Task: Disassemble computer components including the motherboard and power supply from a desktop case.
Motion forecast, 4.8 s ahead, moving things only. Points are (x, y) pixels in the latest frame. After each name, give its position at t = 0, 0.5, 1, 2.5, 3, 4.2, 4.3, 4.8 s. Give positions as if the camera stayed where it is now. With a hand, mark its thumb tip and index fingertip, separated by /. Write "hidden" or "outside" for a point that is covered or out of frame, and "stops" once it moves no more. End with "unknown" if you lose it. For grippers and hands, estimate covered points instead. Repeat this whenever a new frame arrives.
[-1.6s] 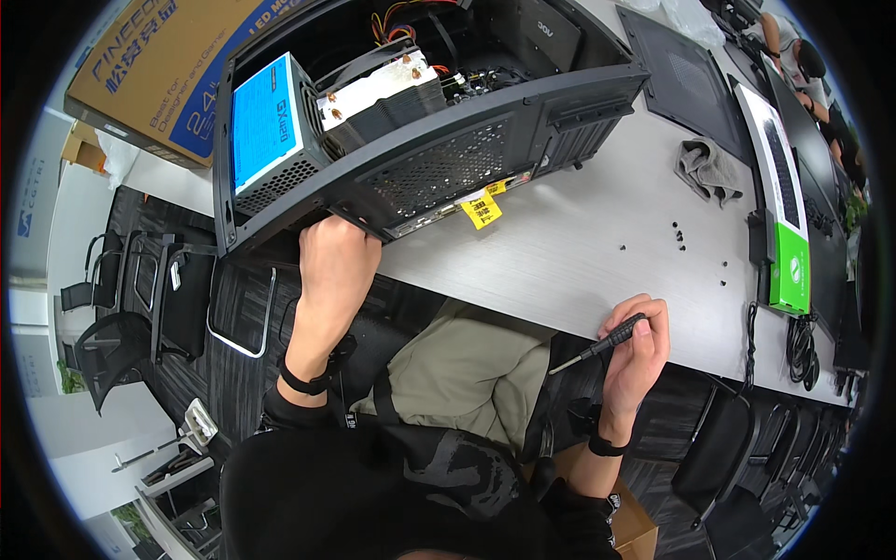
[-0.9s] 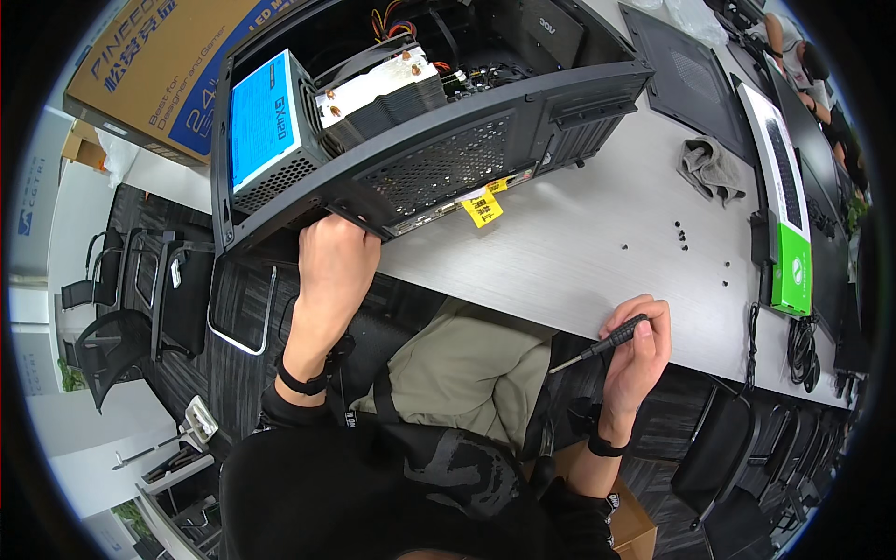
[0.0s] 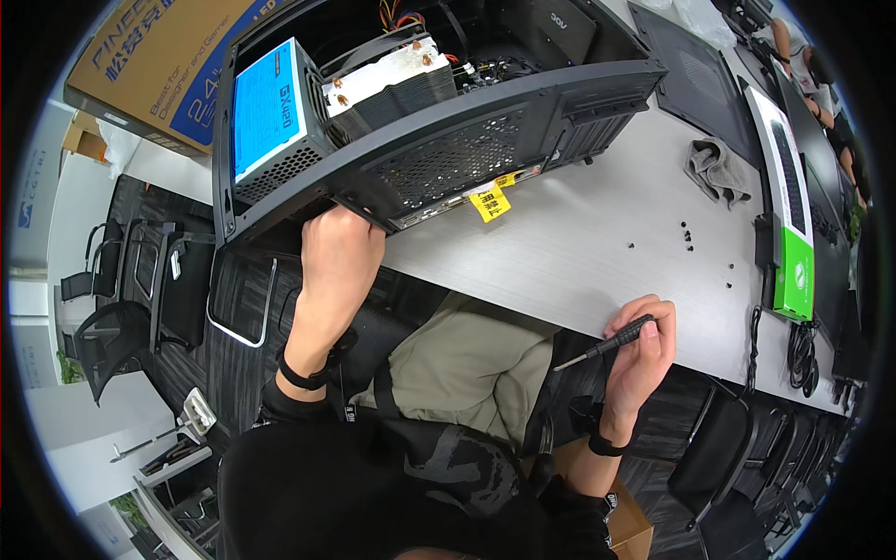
black-handled screwdriver: (608, 344) (608, 344) (608, 343) (634, 344) (634, 342) (716, 236) (715, 139) (584, 65)
right hand: (648, 320)/(635, 320) (648, 320)/(635, 320) (648, 320)/(634, 320) (682, 321)/(657, 325) (680, 320)/(656, 323) (801, 214)/(765, 189) (793, 113)/(756, 101) (592, 74)/(587, 56)

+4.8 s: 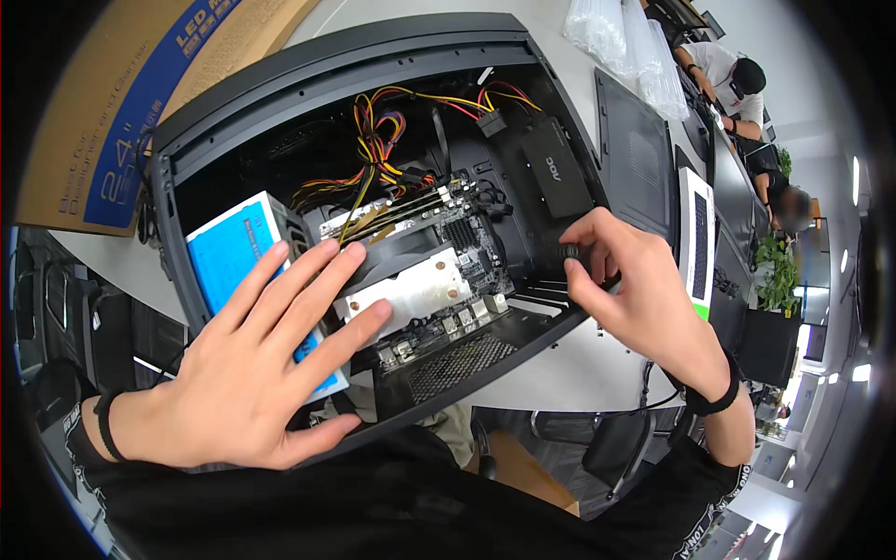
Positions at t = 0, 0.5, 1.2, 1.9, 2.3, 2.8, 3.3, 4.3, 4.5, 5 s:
black-handled screwdriver: (571, 253) (552, 264) (528, 273) (526, 277) (527, 277) hidden hidden hidden hidden hidden
left hand: (333, 424)/(372, 308) (323, 437)/(366, 330) (324, 442)/(350, 338) (326, 440)/(336, 336) stops
right hand: (576, 267)/(577, 243) (567, 274)/(565, 251) (546, 287)/(548, 266) (547, 301)/(569, 284) (542, 298)/(569, 286) (541, 292)/(571, 290) (537, 294)/(569, 291) (518, 307)/(543, 297) (524, 307)/(548, 297) (518, 300)/(541, 287)

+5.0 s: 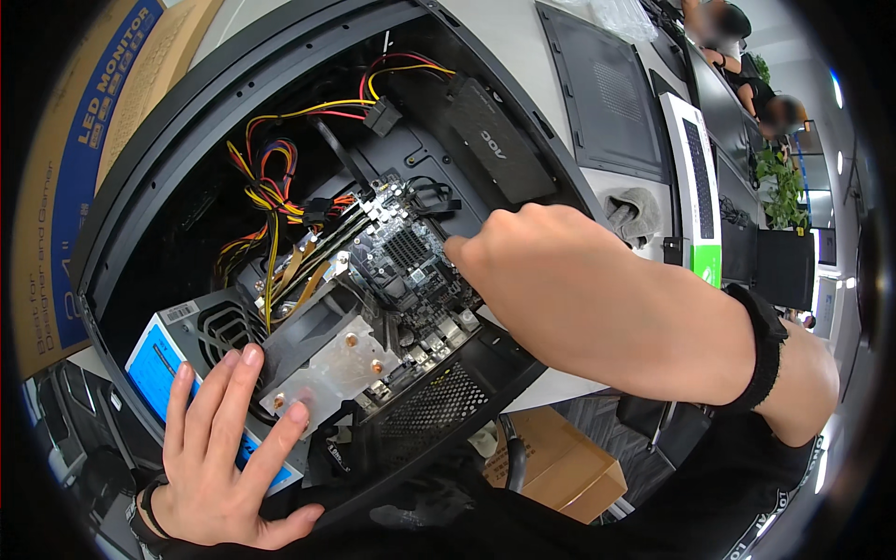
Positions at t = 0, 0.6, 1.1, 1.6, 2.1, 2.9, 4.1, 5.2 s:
right hand: (480, 325)/(509, 301) (479, 324)/(507, 297) (470, 317)/(498, 290) (475, 316)/(502, 289) (484, 302)/(512, 273) (480, 317)/(495, 297) (467, 312)/(483, 301) (484, 303)/(493, 293)

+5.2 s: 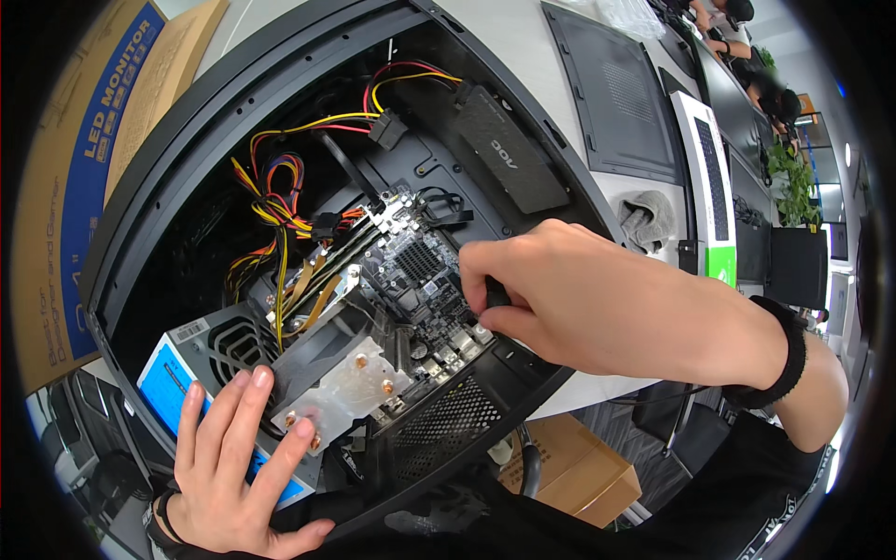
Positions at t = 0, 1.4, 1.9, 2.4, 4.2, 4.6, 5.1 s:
right hand: (497, 318)/(507, 307) (485, 327)/(503, 308) (510, 315)/(523, 288) (521, 327)/(535, 299) (494, 335)/(525, 294) (504, 327)/(519, 301) (488, 317)/(488, 312)

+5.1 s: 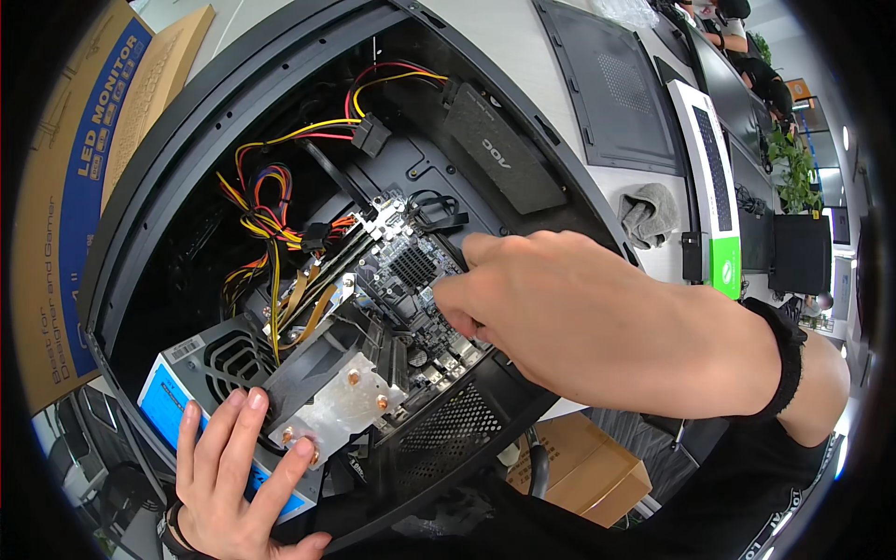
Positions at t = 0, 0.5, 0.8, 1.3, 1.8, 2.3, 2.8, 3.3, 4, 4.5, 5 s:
black-handled screwdriver: hidden hidden (491, 318) (490, 306) (483, 303) (705, 303) (594, 339) (508, 348) (552, 387) (583, 389) (590, 393)
right hand: (486, 323)/(486, 318) (495, 319)/(510, 313) (507, 329)/(506, 315) (503, 328)/(498, 307) (511, 322)/(491, 309) (767, 330)/(747, 278) (519, 347)/(504, 323) (501, 348)/(482, 308) (532, 386)/(510, 366) (578, 379)/(562, 374) (588, 382)/(569, 377)

